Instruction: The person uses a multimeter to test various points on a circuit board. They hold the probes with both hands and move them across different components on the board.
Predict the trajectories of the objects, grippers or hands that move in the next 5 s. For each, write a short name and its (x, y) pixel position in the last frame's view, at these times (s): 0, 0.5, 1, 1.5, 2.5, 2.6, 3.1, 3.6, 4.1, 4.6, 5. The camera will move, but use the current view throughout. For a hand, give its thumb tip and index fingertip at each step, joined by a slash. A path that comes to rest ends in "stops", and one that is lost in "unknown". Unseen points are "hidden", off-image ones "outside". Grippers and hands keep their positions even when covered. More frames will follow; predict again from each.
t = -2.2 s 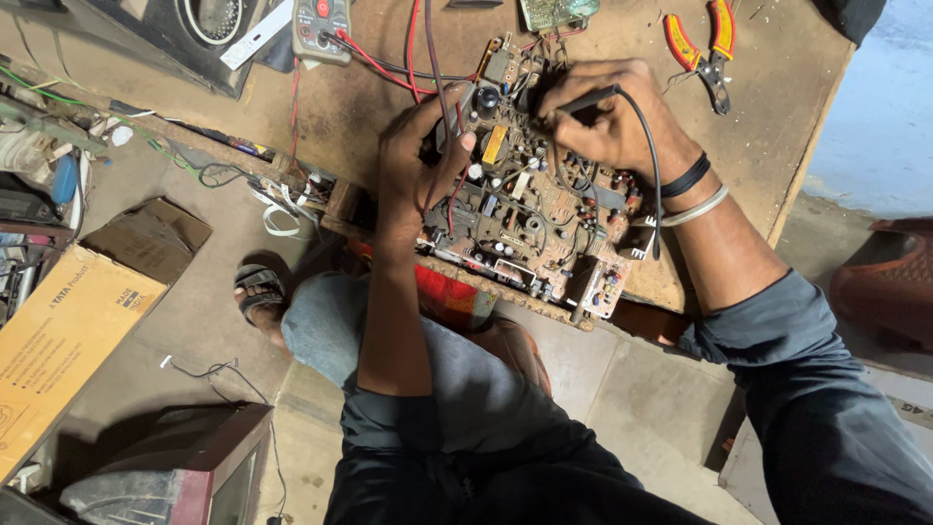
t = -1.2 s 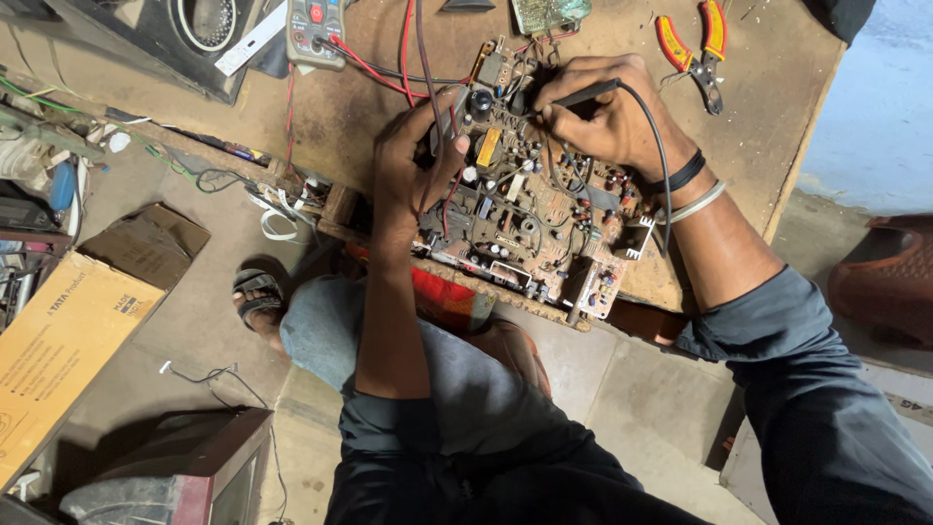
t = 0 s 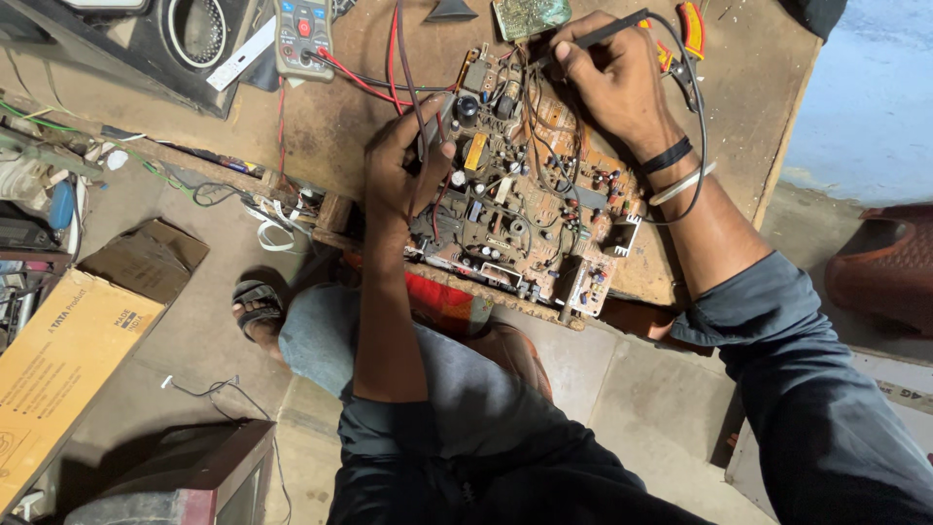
black multimeter probe: (601, 34) (578, 45) (567, 46) (560, 60) (573, 40) (577, 40) (581, 39) (586, 38) (577, 42) stops
left hand: (452, 145)/(435, 101) (452, 145)/(434, 100) (453, 144)/(436, 100) (452, 145)/(434, 101) (456, 146)/(436, 103) (455, 145)/(435, 103) (456, 147)/(435, 104) (450, 144)/(433, 106) (374, 171)/(374, 152) (371, 161)/(376, 150) (367, 164)/(374, 154)
right hand: (562, 48)/(562, 45) (535, 66)/(539, 55) (525, 69)/(524, 54) (522, 73)/(518, 57) (532, 59)/(533, 50) (536, 54)/(538, 48) (538, 55)/(541, 54) (542, 54)/(545, 50) (540, 56)/(544, 54) (535, 60)/(535, 55) (537, 60)/(544, 62)

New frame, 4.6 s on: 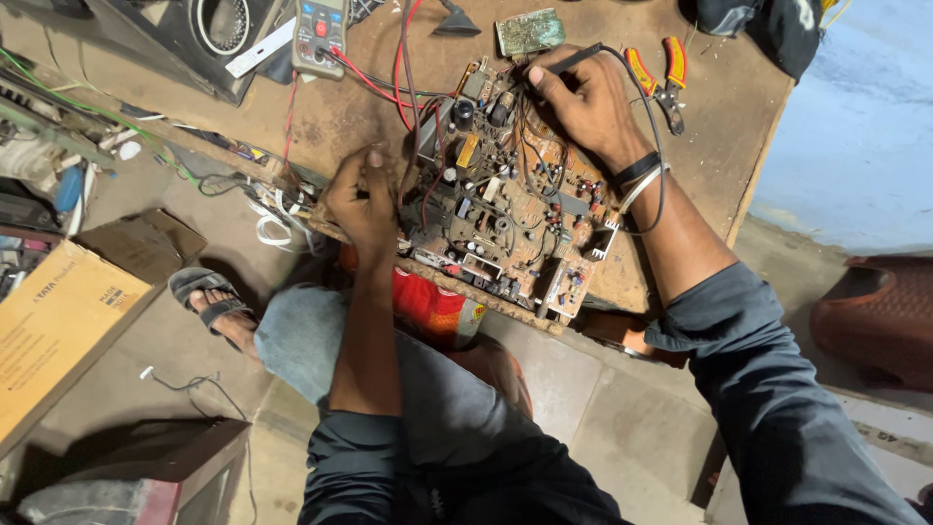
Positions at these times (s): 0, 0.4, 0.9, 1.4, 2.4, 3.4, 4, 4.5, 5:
black multimeter probe: (570, 60) (573, 61) hidden hidden (517, 94) hidden hidden hidden hidden
left hand: (375, 152)/(381, 143) (371, 154)/(378, 147) (369, 142)/(377, 134) (355, 135)/(368, 128) (357, 135)/(371, 129) (358, 134)/(371, 128) (358, 135)/(372, 130) (358, 135)/(372, 130) (377, 139)/(390, 138)

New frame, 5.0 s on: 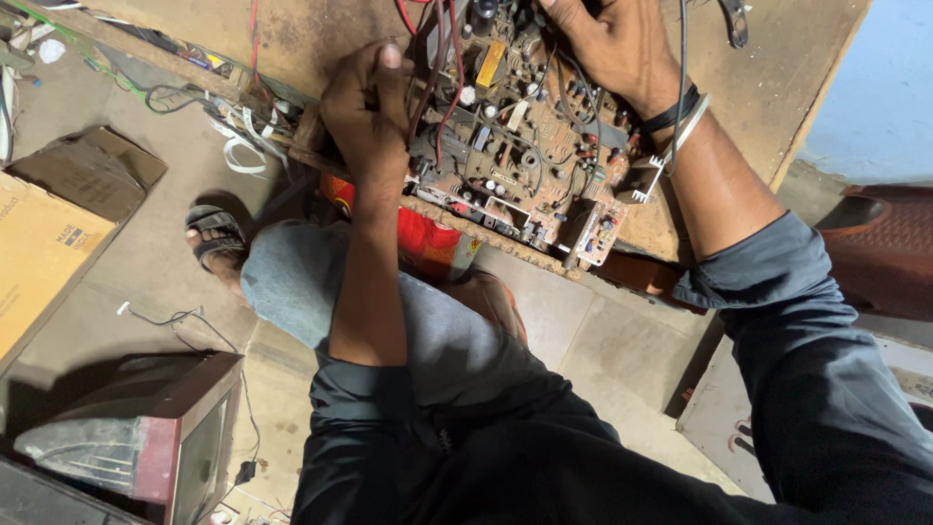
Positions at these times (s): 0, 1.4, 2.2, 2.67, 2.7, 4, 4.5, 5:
right hand: (553, 1)/(568, 28) (541, 5)/(550, 10) (546, 13)/(548, 22) (546, 7)/(556, 14) (546, 8)/(556, 15) (559, 2)/(565, 6) (547, 14)/(555, 14) (558, 7)/(568, 16)

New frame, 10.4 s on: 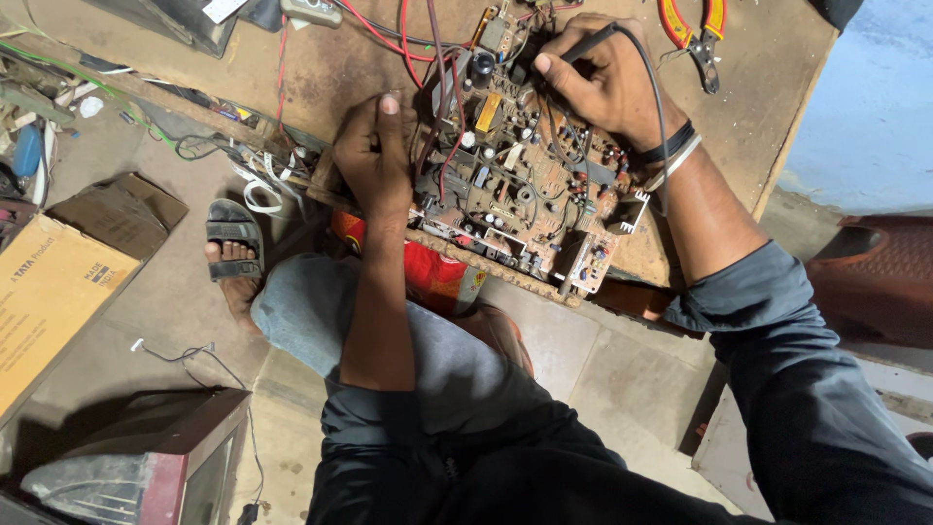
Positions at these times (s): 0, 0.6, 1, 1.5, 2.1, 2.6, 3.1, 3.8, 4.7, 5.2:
black multimeter probe: (583, 45) (569, 66) (572, 58) (570, 62) (570, 62) (575, 58) stops
right hand: (543, 62)/(559, 66) (527, 83)/(531, 77) (533, 77)/(544, 77) (531, 80)/(539, 81) (529, 82)/(537, 81) (532, 81)/(541, 84) (532, 81)/(539, 80) (532, 79)/(535, 78) (530, 81)/(538, 79) (538, 81)/(540, 80)

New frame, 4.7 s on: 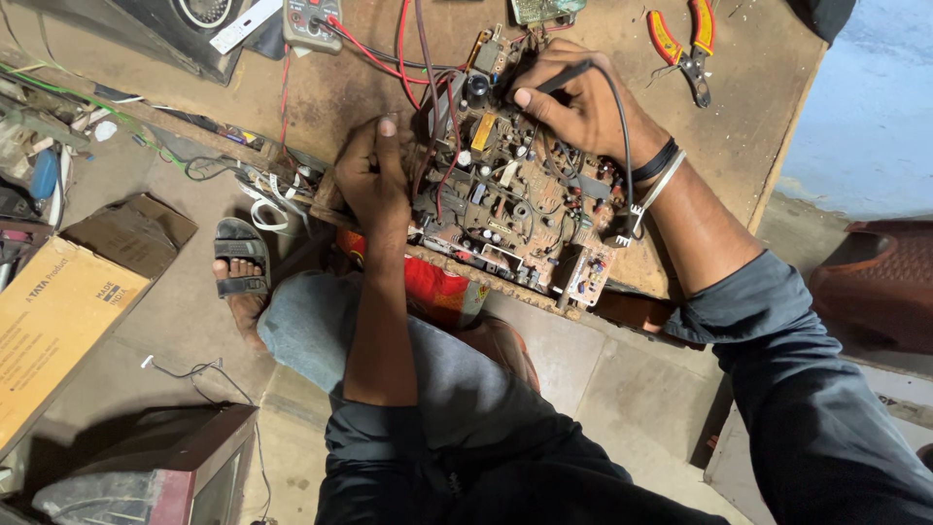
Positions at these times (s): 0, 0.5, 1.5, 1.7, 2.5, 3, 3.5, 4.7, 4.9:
black multimeter probe: (560, 77) (565, 76) (564, 72) (574, 66) (572, 64) (568, 63) (565, 64) (577, 90) (578, 90)
right hand: (519, 99)/(527, 97) (527, 100)/(529, 98) (527, 91)/(539, 93) (532, 86)/(543, 90) (530, 88)/(550, 95) (529, 88)/(539, 91) (528, 89)/(546, 92) (540, 116)/(521, 108) (543, 117)/(523, 112)

